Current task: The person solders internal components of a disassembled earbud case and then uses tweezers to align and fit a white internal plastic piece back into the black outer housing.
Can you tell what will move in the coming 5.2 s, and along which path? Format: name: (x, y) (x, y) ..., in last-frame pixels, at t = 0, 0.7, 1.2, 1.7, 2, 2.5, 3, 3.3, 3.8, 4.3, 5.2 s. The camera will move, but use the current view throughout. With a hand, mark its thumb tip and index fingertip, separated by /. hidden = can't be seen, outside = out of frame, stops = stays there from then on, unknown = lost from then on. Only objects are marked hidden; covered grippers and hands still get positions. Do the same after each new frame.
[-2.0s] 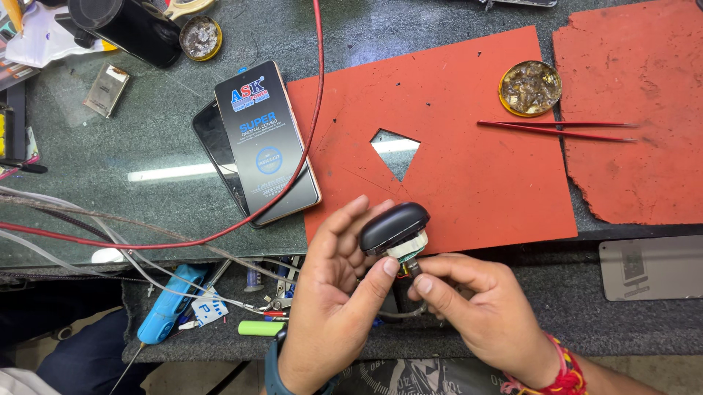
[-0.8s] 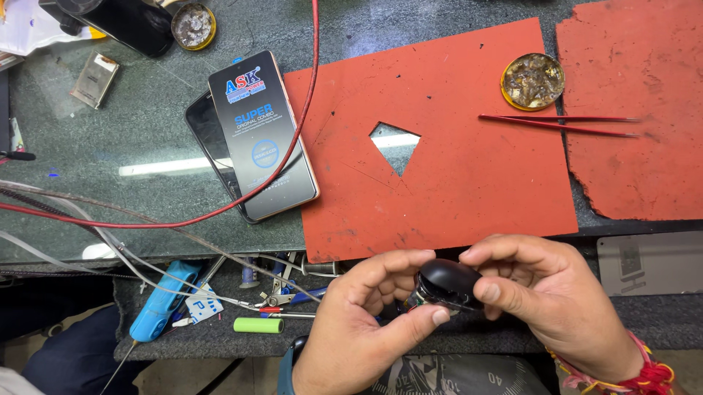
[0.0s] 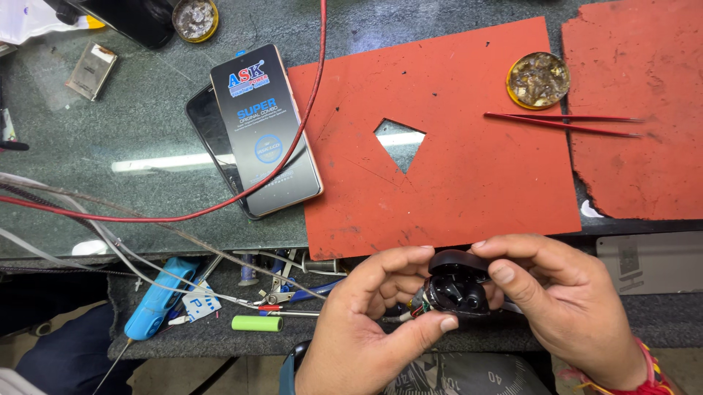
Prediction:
black earbud charging case: (457, 285) (396, 268) (355, 283) (416, 293) (436, 297) (451, 300) (447, 297) (457, 306) (435, 297) stops
black earbud: hidden hidden hidden (495, 271) (521, 315) (475, 314) (450, 308) (453, 319) hidden hidden hidden
gray braided charging cable: (225, 255) (209, 266) (194, 273) (226, 269) (230, 266) (243, 269) (244, 268) (244, 262) (242, 264) stops
left hand: (446, 330)/(427, 257) (383, 307)/(362, 241) (341, 319)/(320, 254) (404, 335)/(387, 266) (425, 340)/(407, 272) (439, 347)/(425, 280) (439, 347)/(424, 276) (437, 348)/(424, 277) (423, 320)/(418, 265) (426, 316)/(425, 271) (426, 315)/(428, 273)
right hand: (498, 268)/(481, 250) (680, 193)/(678, 190) (496, 259)/(514, 243) (495, 285)/(497, 256) (533, 322)/(524, 287) (488, 335)/(481, 290) (467, 324)/(474, 287) (506, 317)/(491, 265) (459, 353)/(459, 304) (452, 339)/(460, 296) (470, 342)/(463, 297)

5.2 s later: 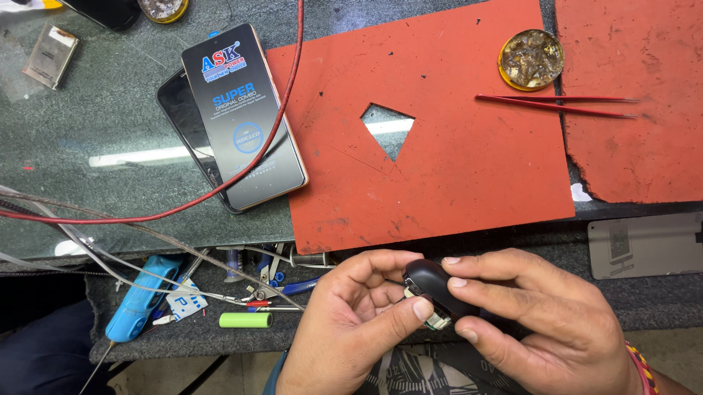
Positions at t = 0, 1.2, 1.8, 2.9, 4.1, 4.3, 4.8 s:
black earbud charging case: (434, 289) (444, 273) (440, 304) (438, 315) (473, 185) (471, 175) (471, 178)
white adhesive strip: (433, 317) (431, 291) hidden (423, 312) (451, 189) (449, 177) (453, 183)
gray braided charging cable: (220, 263) (220, 264) (227, 259) (245, 255) (256, 262) (256, 261) (252, 268)
left hand: (421, 305)/(421, 261) (418, 299)/(416, 246) (420, 345)/(411, 297) (432, 358)/(421, 289) (449, 314)/(428, 235) (455, 325)/(461, 285) (434, 219)/(431, 162)
right hand: (466, 330)/(458, 286) (459, 311)/(460, 262) (455, 312)/(457, 279) (452, 337)/(452, 338) (485, 226)/(451, 167) (490, 217)/(455, 161) (472, 215)/(463, 158)

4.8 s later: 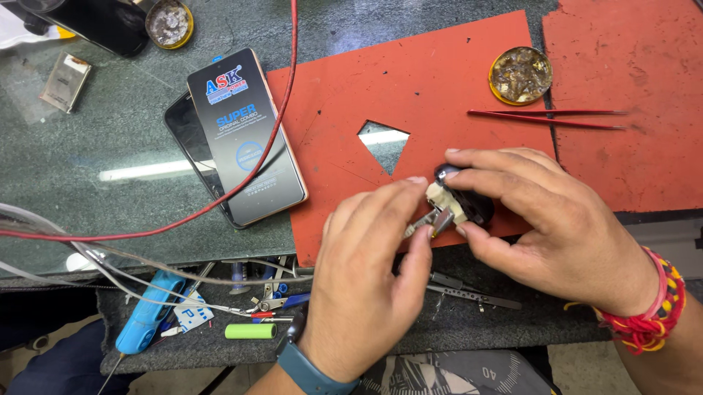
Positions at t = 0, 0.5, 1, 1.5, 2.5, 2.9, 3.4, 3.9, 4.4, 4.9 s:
white adhesive strip: (445, 202) (450, 206) (452, 206) (450, 208) (443, 200) (435, 198) (447, 208) (457, 218) (458, 229) (453, 216)
left hand: (427, 237)/(422, 183) (434, 212)/(431, 196) (437, 220)/(430, 206) (439, 233)/(430, 220) (452, 258)/(436, 221) (445, 244)/(437, 226) (443, 245)/(441, 227) (441, 248)/(438, 234) (440, 254)/(438, 234) (432, 279)/(452, 244)
right hand: (466, 232)/(454, 178) (470, 234)/(455, 189) (467, 235)/(452, 189) (466, 235)/(450, 188) (460, 219)/(450, 181) (461, 225)/(449, 208) (477, 235)/(471, 202) (476, 231)/(469, 216) (486, 260)/(472, 241) (472, 258)/(476, 235)

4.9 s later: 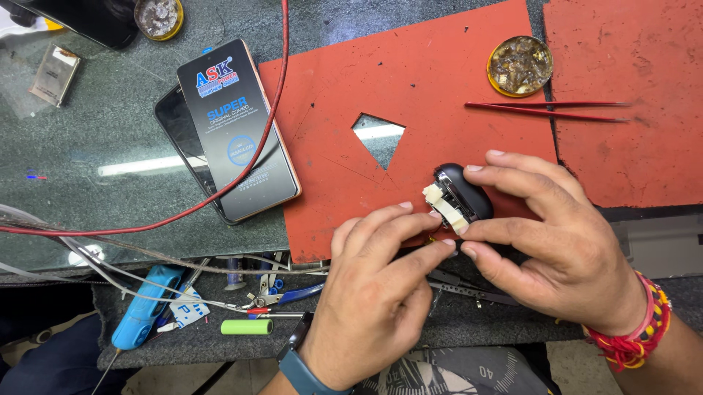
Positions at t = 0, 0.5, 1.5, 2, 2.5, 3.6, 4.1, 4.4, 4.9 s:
silver metal tweezers: (469, 292) (469, 292) (469, 292) (469, 292) (469, 292) (454, 283) (486, 315) (485, 313) (534, 300)
left hand: (424, 274)/(444, 239) (428, 207)/(429, 186) (442, 235)/(441, 208) (438, 228)/(447, 198) (438, 226)/(443, 204) (407, 290)/(415, 275) (461, 331)/(464, 302) (465, 338)/(467, 309) (475, 343)/(472, 300)
right hand: (466, 252)/(470, 229) (468, 254)/(473, 228) (469, 250)/(474, 226) (469, 251)/(475, 226) (469, 248)/(473, 227) (464, 306)/(456, 280) (508, 320)/(495, 300) (503, 318)/(494, 296) (540, 309)/(536, 284)

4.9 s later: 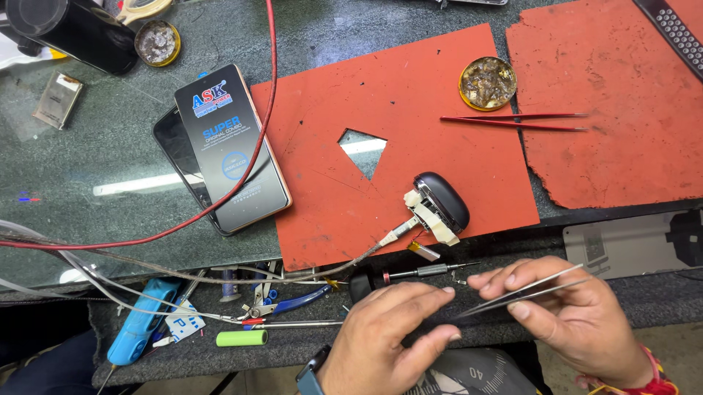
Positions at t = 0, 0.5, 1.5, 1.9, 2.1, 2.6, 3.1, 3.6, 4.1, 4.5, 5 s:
black earbud charging case: (439, 203) (439, 203) (427, 208) (424, 207) (425, 207) (425, 207) (424, 207) (425, 206) (426, 206) (426, 205) (429, 211)
silver metal tweezers: (509, 298) (523, 301) (510, 294) (473, 301) (467, 297) (470, 299) (457, 294) (469, 297) (504, 302) (525, 296) (591, 290)
white adhesive strip: (432, 221) (432, 221) (429, 224) (428, 226) (429, 226) (432, 227) (433, 227) (440, 228) (448, 227) (458, 227) (446, 241)
gray braided charging cable: (249, 281) (249, 281) (203, 307) (204, 306) (205, 305) (206, 306) (206, 307) (207, 304) (210, 303) (210, 302) (218, 281)
left hand: (454, 340)/(450, 299) (442, 318)/(446, 280) (393, 235)/(425, 184) (391, 239)/(416, 183) (391, 238)/(417, 183) (390, 240)/(417, 184) (392, 242)/(418, 183) (392, 239)/(416, 182) (391, 238)/(415, 182) (394, 236)/(413, 182) (408, 242)/(416, 183)
right hand: (516, 308)/(510, 284) (537, 314)/(528, 283) (463, 276)/(477, 262) (441, 281)/(441, 272) (440, 280)/(436, 272) (450, 271)/(443, 273) (436, 273)/(432, 272) (447, 271)/(448, 273) (470, 277)/(482, 277) (493, 270)/(506, 267) (537, 268)/(526, 253)

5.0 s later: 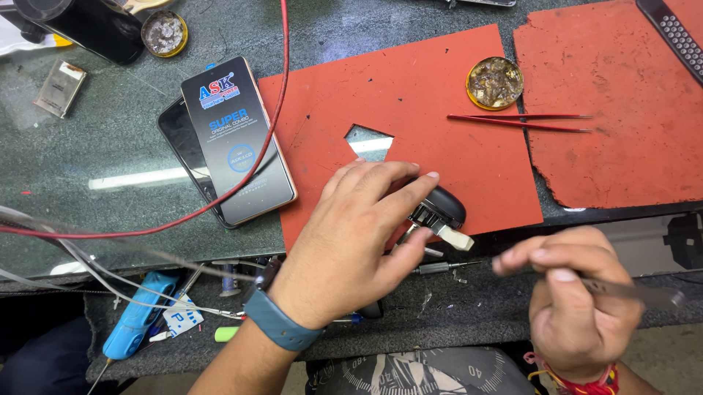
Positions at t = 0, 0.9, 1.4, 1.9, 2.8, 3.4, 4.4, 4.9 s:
silver metal tweezers: (602, 287) (519, 259) (522, 261) (528, 261) (517, 261) (531, 251) (547, 254) (563, 265)
white adhesive strip: (455, 238) (456, 243) (457, 245) (457, 245) (459, 245) (466, 252) (468, 256) (476, 262)
gray braided charging cable: (225, 273) (231, 276) (233, 275) (233, 274) (240, 271) stops
left hand: (421, 238)/(430, 178) (439, 245)/(447, 188) (440, 242)/(446, 185) (441, 240)/(447, 183) (442, 252)/(454, 180) (450, 255)/(457, 246) (455, 250)/(444, 257) (457, 254)/(445, 259)
right hand: (549, 265)/(537, 251) (473, 257)/(488, 240) (476, 262)/(490, 247) (479, 264)/(500, 246) (480, 264)/(489, 248) (489, 264)/(500, 240) (494, 270)/(522, 244) (508, 282)/(532, 258)

